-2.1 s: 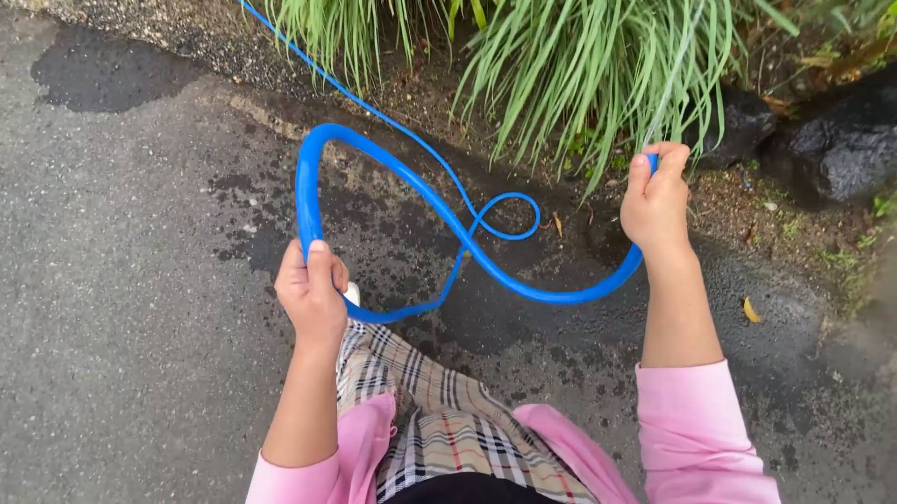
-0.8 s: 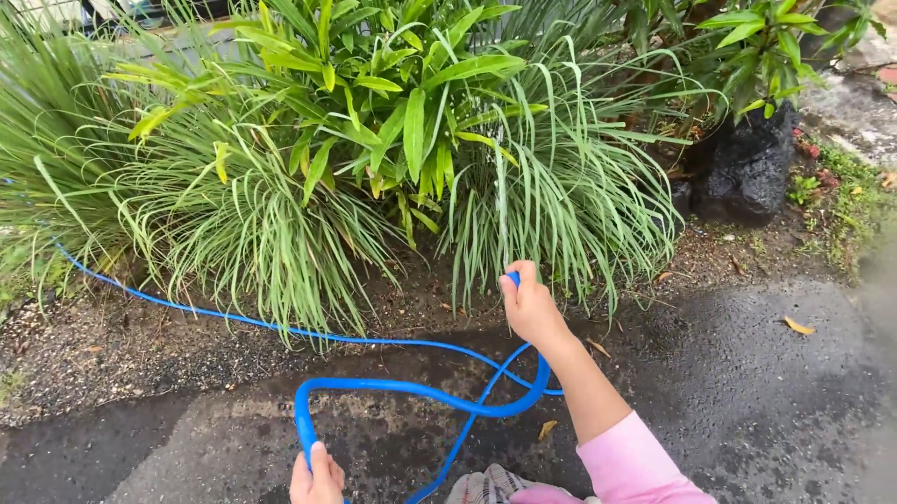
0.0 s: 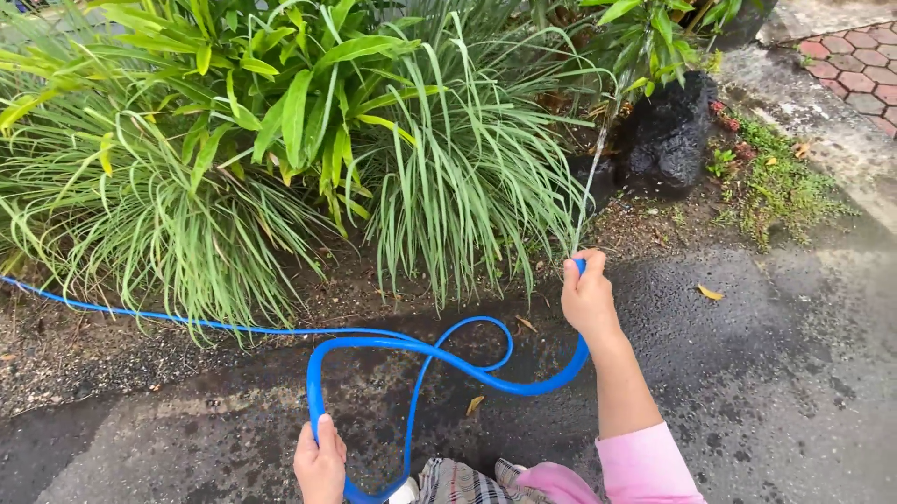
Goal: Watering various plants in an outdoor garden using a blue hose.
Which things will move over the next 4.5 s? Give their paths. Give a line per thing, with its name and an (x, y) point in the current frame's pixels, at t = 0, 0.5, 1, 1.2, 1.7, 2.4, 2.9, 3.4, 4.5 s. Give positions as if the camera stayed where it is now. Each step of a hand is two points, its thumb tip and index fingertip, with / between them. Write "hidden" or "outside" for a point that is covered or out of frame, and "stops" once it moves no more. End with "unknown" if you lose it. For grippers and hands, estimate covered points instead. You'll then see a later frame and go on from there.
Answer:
blue garden hose: (437, 353) (465, 370) (405, 394) (372, 371) (271, 412) (272, 374) (326, 387) (361, 390) (498, 342)
left hand: (322, 415)/(334, 439) (342, 433)/(358, 457) (291, 448)/(304, 470) (259, 450)/(275, 469) (170, 458)/(182, 481) (189, 433)/(198, 457) (233, 416)/(233, 438) (263, 420)/(266, 445) (412, 384)/(412, 409)
right hand: (569, 264)/(575, 264) (577, 269)/(580, 269) (492, 289)/(495, 287) (474, 275)/(480, 273) (304, 321)/(314, 315) (286, 288)/(298, 284) (375, 306)/(384, 303) (450, 310)/(459, 306) (577, 262)/(581, 261)

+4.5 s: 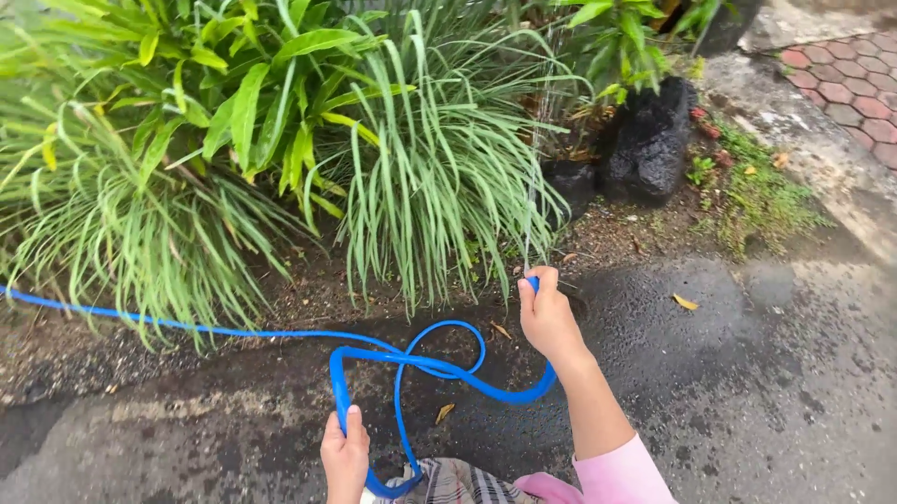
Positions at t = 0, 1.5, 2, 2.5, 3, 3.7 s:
blue garden hose: (442, 365) (223, 399) (162, 421) (122, 463) (144, 440) (251, 405)
left hand: (353, 407)/(352, 434) (151, 466)/(161, 488) (93, 483)/outside outside outside (174, 440)/(173, 466)
right hand: (524, 285)/(529, 283) (224, 297)/(240, 290) (161, 331)/(181, 321) (108, 377)/(130, 365) (185, 324)/(204, 319) (337, 317)/(349, 314)

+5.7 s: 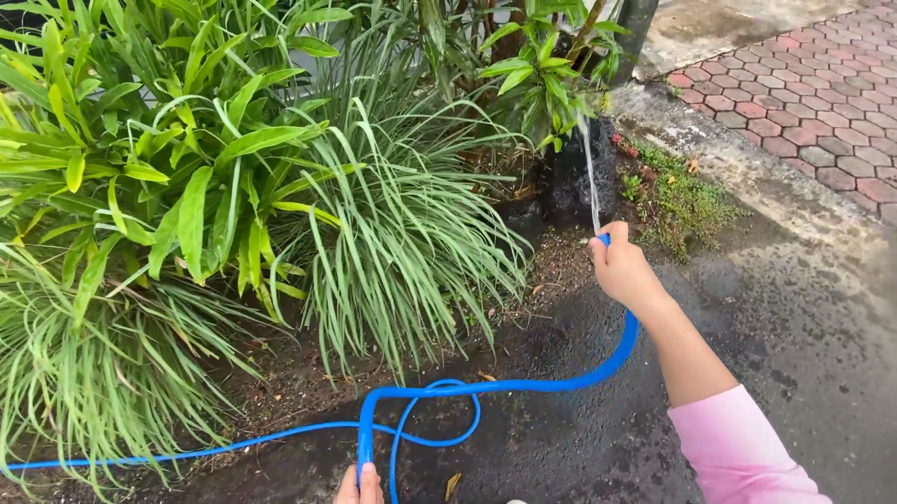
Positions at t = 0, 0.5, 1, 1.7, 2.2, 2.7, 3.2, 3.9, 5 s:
blue garden hose: (491, 386) (533, 346) (529, 323) (511, 357) (383, 439) outside outside outside outside
left hand: (376, 456)/(385, 479) (421, 437)/(427, 463) (418, 431)/(428, 456) (409, 456)/(421, 476) outside outside outside outside outside
right hand: (594, 243)/(601, 243) (615, 198)/(621, 198) (601, 177)/(607, 176) (554, 219)/(558, 217) (402, 275)/(409, 270) (220, 365)/(233, 356) (100, 463)/(121, 449) outside outside

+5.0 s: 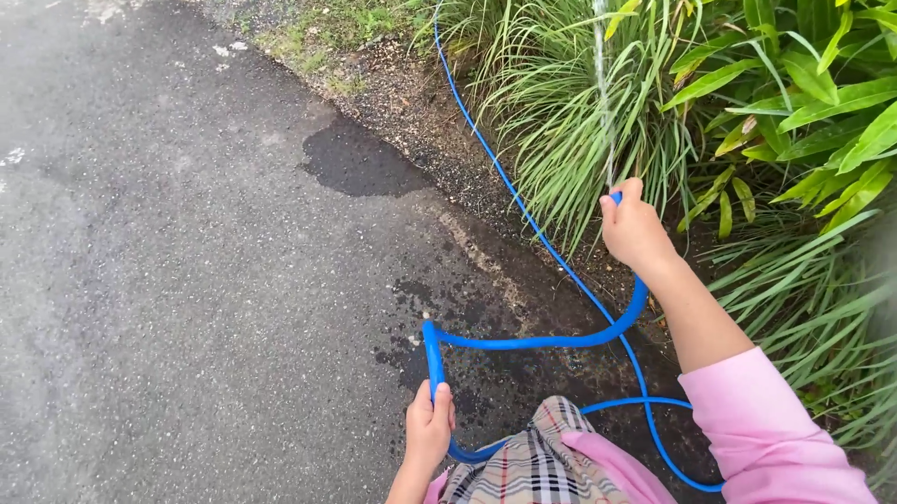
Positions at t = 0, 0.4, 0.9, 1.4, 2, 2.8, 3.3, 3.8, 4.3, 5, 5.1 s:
blue garden hose: (530, 343) (520, 300) (493, 192) (442, 147) (342, 119) (315, 48) (310, 30) (298, 15) (289, 16) stops
left hand: (443, 386)/(448, 407) (441, 354)/(445, 374) (428, 235)/(428, 252) unknown
right hand: (605, 201)/(612, 202) (585, 148)/(592, 150) (557, 87)/(564, 91) (500, 44)/(508, 52) (442, 66)/(451, 74) outside/(401, 5) outside outside outside outside outside

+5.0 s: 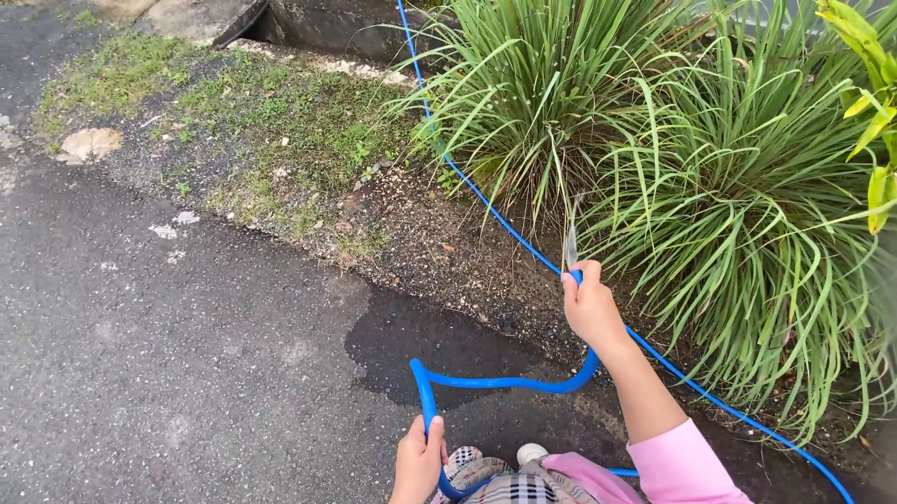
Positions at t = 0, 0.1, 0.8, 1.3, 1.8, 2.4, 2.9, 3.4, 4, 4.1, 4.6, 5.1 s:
blue garden hose: (505, 382) (505, 380) (508, 377) (514, 377) (532, 380) (535, 381) (540, 385) (577, 395) (594, 413) (583, 414) (531, 447) outside
left hand: (436, 416)/(442, 439) (437, 416)/(443, 439) (440, 415)/(445, 441) (445, 416)/(450, 440) (455, 413)/(459, 436) (458, 412)/(462, 435) (458, 413)/(461, 436) (476, 405)/(474, 429) (479, 398)/(472, 419) (472, 399)/(465, 420) (427, 411)/(419, 431) outside
right hand: (566, 277)/(571, 275) (564, 276)/(570, 277) (574, 274)/(579, 274) (585, 271)/(591, 270) (607, 278)/(612, 278) (622, 284)/(627, 283) (642, 291)/(648, 292) (740, 341)/(747, 344) (811, 428)/(817, 438) (801, 437)/(808, 448) (714, 455)/(725, 465) outside

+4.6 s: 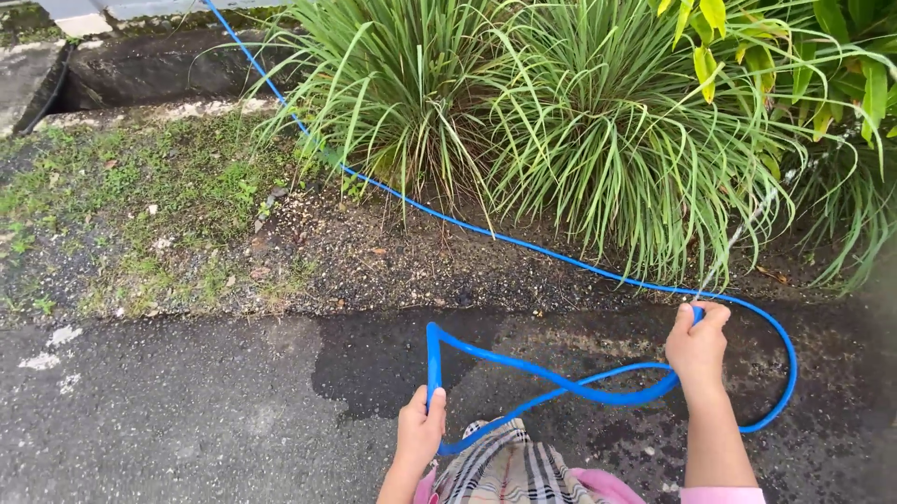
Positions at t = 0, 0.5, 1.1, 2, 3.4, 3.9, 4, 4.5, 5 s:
blue garden hose: (547, 374) (555, 493) outside outside outside outside outside outside outside
left hand: (440, 390)/(440, 412) (448, 497)/outside outside outside outside outside outside outside outside
right hand: (690, 307)/(699, 311) (722, 440)/(731, 438) outside (300, 491)/(318, 481) outside outside outside outside (596, 495)/(605, 490)

